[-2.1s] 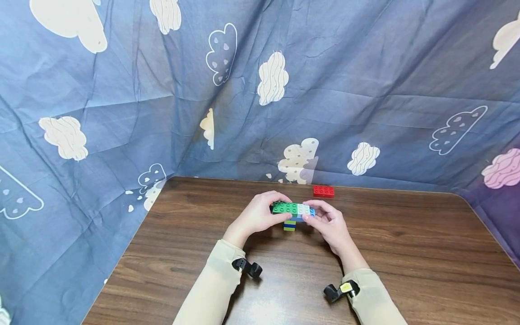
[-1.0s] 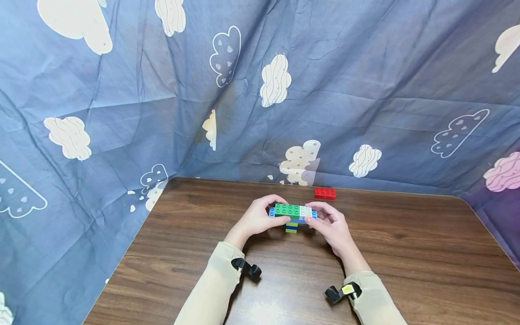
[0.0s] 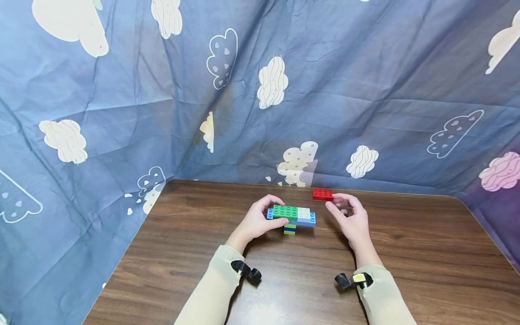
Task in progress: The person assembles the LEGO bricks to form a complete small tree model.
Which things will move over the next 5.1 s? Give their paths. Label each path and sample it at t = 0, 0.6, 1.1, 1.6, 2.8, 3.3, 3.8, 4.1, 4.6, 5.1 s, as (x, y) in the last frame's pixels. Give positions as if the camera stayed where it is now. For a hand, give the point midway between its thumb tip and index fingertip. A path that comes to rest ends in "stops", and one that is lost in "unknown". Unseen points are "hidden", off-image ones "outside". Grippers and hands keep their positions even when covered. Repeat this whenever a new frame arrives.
red rectangular LEGO brick: (323, 194) (323, 194) (323, 194) (323, 196) (325, 191) (308, 198) (299, 203) (296, 204) stops
right hand: (339, 199) (335, 192) (329, 193) (330, 198) (333, 191) (314, 198) (307, 203) (305, 204) stops

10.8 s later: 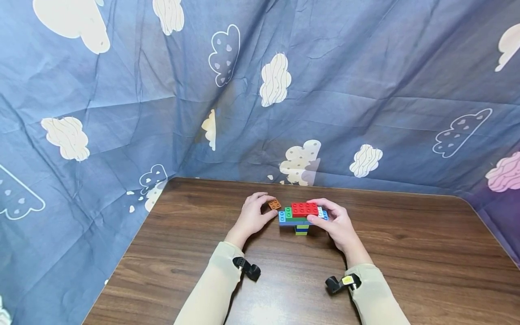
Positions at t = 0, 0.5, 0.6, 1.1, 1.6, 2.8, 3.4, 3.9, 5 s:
small orange LEGO brick: (275, 205) (267, 205) (266, 204) (263, 201) (262, 195) (283, 190) (291, 194) (295, 198) (297, 202)
left hand: (284, 205) (276, 204) (275, 204) (273, 201) (272, 195) (293, 191) (300, 195) (305, 200) (307, 203)

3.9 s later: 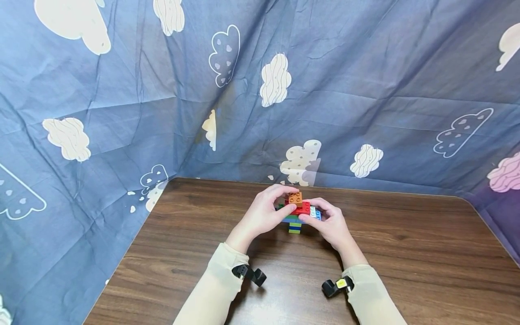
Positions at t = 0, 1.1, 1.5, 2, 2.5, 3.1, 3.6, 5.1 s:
left hand: (305, 200) (308, 203) (308, 204) (308, 204) (297, 205) (294, 211) (295, 206) (290, 213)
right hand: (310, 209) (311, 209) (311, 209) (311, 209) (311, 209) (320, 214) (321, 211) (318, 217)

